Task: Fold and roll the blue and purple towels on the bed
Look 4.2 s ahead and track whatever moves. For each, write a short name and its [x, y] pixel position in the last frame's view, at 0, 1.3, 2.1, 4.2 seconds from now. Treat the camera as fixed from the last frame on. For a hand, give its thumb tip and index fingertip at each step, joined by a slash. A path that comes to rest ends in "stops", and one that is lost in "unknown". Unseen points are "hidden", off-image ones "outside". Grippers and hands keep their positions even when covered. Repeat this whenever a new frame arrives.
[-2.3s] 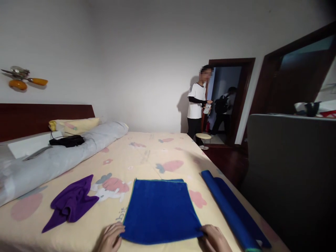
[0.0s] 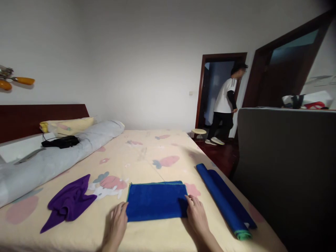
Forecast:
blue towel with green trim: [157, 201] [157, 200] [157, 203] [166, 197]
left hand: [125, 212]/[131, 203] [139, 208]/[145, 194] [123, 214]/[129, 210] [166, 234]/[166, 227]
right hand: [188, 208]/[182, 196] [177, 205]/[172, 190] [187, 207]/[181, 202] [165, 162]/[164, 163]

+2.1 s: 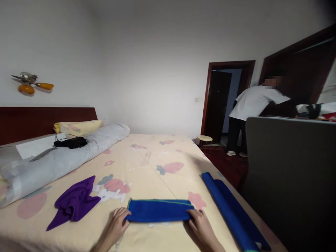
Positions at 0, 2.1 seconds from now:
blue towel with green trim: [160, 211] [170, 205]
left hand: [125, 219]/[131, 216] [168, 246]/[168, 239]
right hand: [191, 218]/[185, 212] [170, 169]/[169, 169]

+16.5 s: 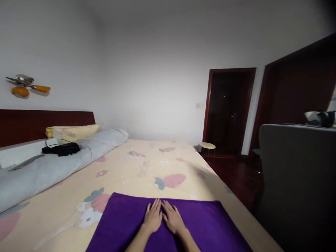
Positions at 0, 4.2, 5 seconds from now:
purple towel: [164, 228] [167, 232] [172, 234]
left hand: [157, 211]/[158, 200] [170, 199]/[167, 195] [165, 176]/[163, 173]

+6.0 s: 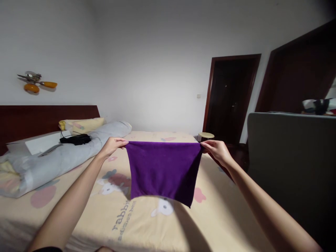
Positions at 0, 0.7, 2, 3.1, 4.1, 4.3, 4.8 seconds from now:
purple towel: [163, 171] [161, 173] [161, 170] [165, 201] stops
left hand: [129, 143]/[128, 143] [127, 139]/[123, 146] [133, 138]/[130, 145] [131, 227]/[133, 225] [138, 223]/[139, 209] [151, 209]/[153, 194] [147, 198]/[148, 189]
right hand: [200, 143]/[199, 145] [198, 140]/[202, 149] [191, 138]/[193, 144] [207, 230]/[209, 236] [191, 223]/[194, 208] [178, 207]/[180, 194] [183, 195]/[186, 187]

